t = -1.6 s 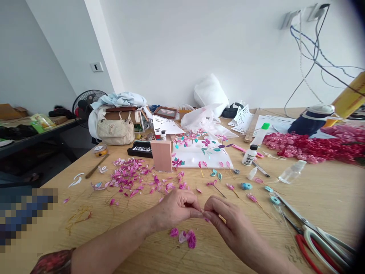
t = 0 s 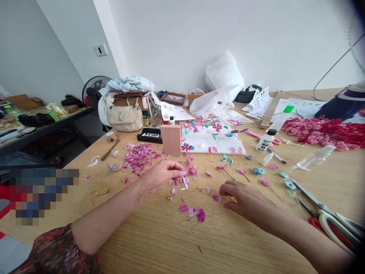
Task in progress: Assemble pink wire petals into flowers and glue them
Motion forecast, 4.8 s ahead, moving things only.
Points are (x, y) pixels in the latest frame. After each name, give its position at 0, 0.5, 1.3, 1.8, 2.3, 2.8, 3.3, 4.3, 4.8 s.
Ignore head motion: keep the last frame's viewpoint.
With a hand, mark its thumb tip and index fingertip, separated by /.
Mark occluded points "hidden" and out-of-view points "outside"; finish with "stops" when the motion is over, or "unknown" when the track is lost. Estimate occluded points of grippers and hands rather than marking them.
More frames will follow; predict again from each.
pale pink wire petal: (184, 174) (181, 191) (180, 195) hidden hidden hidden (179, 202) stops
bright pink wire petal: (216, 198) (216, 199) (220, 199) (218, 202) (214, 201) (214, 190) (190, 184) (185, 185) hidden
pink wire petal with gold stem: hidden hidden hidden hidden hidden hidden hidden (210, 199) (214, 188)
left hand: (188, 174)/(186, 177) (183, 193)/(185, 192) (181, 197)/(184, 196) (179, 199)/(181, 203) (212, 202)/(215, 204) (215, 193)/(211, 197) (192, 188)/(191, 190) (190, 193)/(192, 200) (214, 190)/(215, 191)
right hand: (230, 201)/(223, 201) (222, 197)/(221, 205) (222, 197)/(226, 205) (219, 198)/(225, 206) (216, 196)/(218, 206) (214, 188)/(223, 201) (210, 203)/(207, 206) (212, 198)/(215, 201) (218, 187)/(216, 190)

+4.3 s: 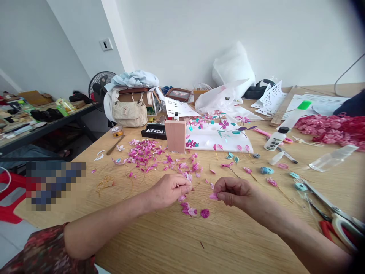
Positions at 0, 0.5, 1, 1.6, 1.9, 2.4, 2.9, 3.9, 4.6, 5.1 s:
pink wire petal with gold stem: (214, 196) (219, 185) (214, 197) (211, 178) (215, 177) (224, 185) (221, 188) (221, 183) (221, 185) (220, 186)
left hand: (193, 189)/(195, 197) (218, 188)/(219, 189) (219, 200)/(214, 203) (212, 182)/(213, 181) (218, 181)/(219, 180) (224, 189)/(229, 183) (221, 190)/(226, 190) (224, 187)/(225, 187) (227, 191)/(227, 190) (224, 192)/(226, 190)
right hand: (216, 195)/(219, 199) (223, 184)/(221, 188) (218, 198)/(217, 209) (247, 199)/(244, 200) (245, 197)/(247, 201) (224, 186)/(227, 194) unknown

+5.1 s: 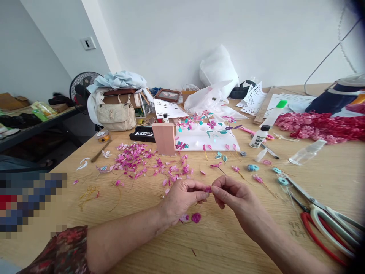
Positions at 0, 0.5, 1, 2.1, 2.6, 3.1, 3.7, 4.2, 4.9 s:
right hand: (210, 186)/(216, 194) (210, 185)/(216, 193) (212, 184)/(218, 193) (209, 183)/(215, 192) (209, 183)/(215, 195) (209, 184)/(216, 194) (217, 179)/(219, 189) (209, 186)/(217, 196) (212, 185)/(219, 195)

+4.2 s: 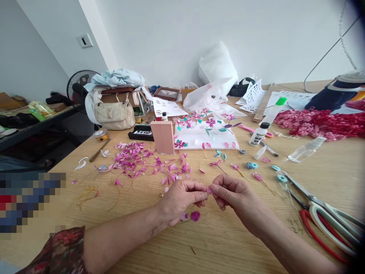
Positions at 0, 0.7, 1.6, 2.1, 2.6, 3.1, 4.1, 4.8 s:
left hand: (212, 195)/(212, 194) (211, 196)/(213, 193) (208, 195)/(212, 193) (210, 199)/(209, 194) (212, 194)/(207, 196) (211, 191)/(203, 193) (212, 195)/(210, 199) (210, 194)/(207, 199)

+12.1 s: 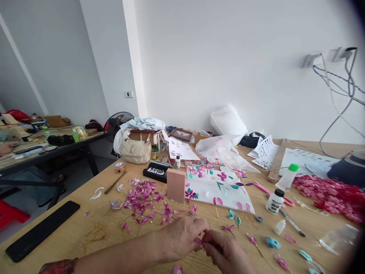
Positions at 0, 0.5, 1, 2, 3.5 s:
pink wire petal with gold stem: (199, 241) (193, 223) (191, 225) (196, 224) (213, 237)
left hand: (202, 247)/(208, 242) (194, 212)/(195, 222) (193, 216)/(190, 221) (201, 227)/(195, 225) (214, 236)/(207, 242)
right hand: (205, 242)/(204, 255) (197, 220)/(199, 232) (193, 218)/(196, 231) (201, 225)/(202, 238) unknown

